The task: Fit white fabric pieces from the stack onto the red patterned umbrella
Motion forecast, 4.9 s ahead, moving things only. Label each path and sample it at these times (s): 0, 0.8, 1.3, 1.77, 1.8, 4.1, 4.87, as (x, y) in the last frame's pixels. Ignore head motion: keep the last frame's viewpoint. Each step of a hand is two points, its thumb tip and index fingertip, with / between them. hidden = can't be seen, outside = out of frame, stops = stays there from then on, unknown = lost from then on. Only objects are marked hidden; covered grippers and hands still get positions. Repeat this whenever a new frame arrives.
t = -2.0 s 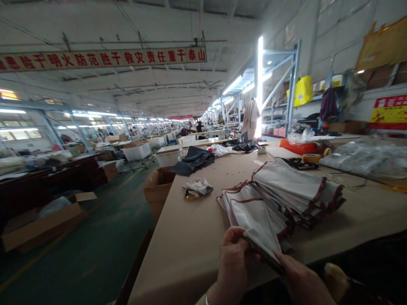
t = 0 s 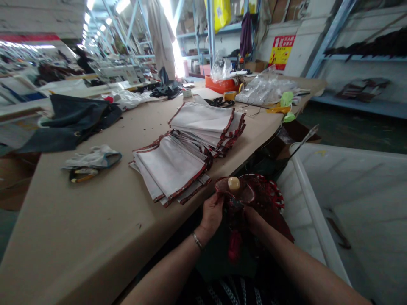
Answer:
white-lined red patterned fabric pouch: (235, 200) (266, 180) (235, 229) (235, 229) (235, 229) (235, 229) hidden
white-lined red patterned fabric pouch: (169, 165) (169, 165) (172, 164) (168, 167) (170, 167) (221, 193) (245, 195)
left hand: (227, 197)/(229, 193) (168, 186)/(171, 183) (169, 196)/(173, 200) (155, 203)/(159, 206) (155, 203)/(158, 206) (209, 201)/(211, 201) (157, 205)/(162, 199)
right hand: (233, 202)/(228, 200) (268, 174)/(265, 174) (238, 208)/(232, 206) (195, 170)/(189, 166) (200, 170)/(191, 163) (241, 197)/(238, 187) unknown

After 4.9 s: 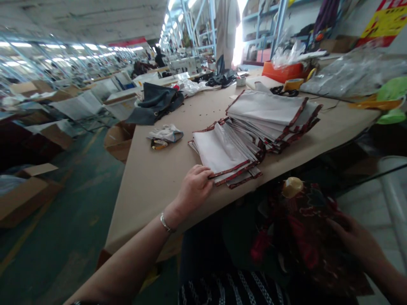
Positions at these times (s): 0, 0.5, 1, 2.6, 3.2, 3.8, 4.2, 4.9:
white-lined red patterned fabric pouch: (296, 200) (317, 207) stops
white-lined red patterned fabric pouch: (219, 152) (216, 150) (250, 169) (283, 196) (286, 196) (288, 184) (274, 190) (391, 140)
left hand: (212, 180)/(216, 176) (213, 169)/(216, 172) (230, 188)/(228, 190) (276, 190)/(278, 186) (283, 190)/(281, 188) (266, 193)/(264, 197) (255, 201)/(252, 203) (247, 143)/(243, 142)

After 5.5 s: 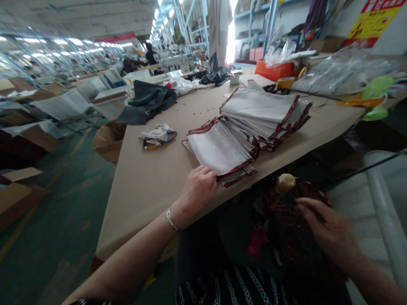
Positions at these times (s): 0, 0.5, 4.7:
white-lined red patterned fabric pouch: (218, 149) (214, 152) (307, 226)
left hand: (216, 178)/(217, 181) (206, 179)/(208, 184) (216, 182)/(221, 180)
right hand: (301, 208)/(296, 202) (240, 158)/(233, 155) (318, 209)/(317, 200)

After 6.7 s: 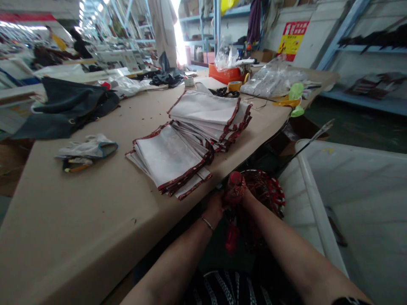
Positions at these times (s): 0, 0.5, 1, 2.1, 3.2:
white-lined red patterned fabric pouch: hidden (245, 192) (226, 189) (256, 196) (247, 195)
bundle of red patterned pouches: (258, 225) (258, 225) (258, 225) (258, 222) (246, 205)

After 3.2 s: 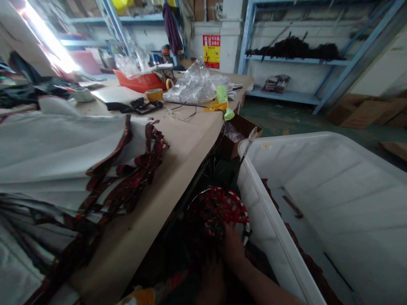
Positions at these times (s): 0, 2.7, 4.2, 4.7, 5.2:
white-lined red patterned fabric pouch: (25, 254) (25, 254) (45, 244) (34, 247) (23, 251)
left hand: (221, 267)/(220, 246) outside unknown

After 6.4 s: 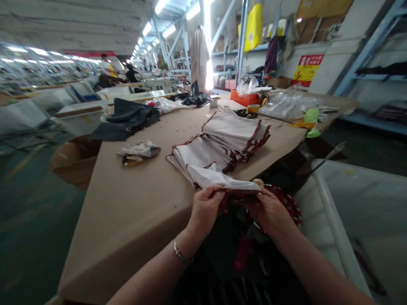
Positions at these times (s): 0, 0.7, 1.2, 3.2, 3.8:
white-lined red patterned fabric pouch: (223, 181) (257, 190) (255, 201) (273, 210) (271, 194)
left hand: (230, 191)/(228, 195) (250, 182)/(249, 186) (253, 195)/(250, 185) (199, 181)/(204, 179) (196, 172)/(199, 175)
right hand: (250, 193)/(240, 190) (259, 175)/(255, 177) (253, 203)/(250, 205) (282, 198)/(283, 195) (211, 164)/(207, 160)

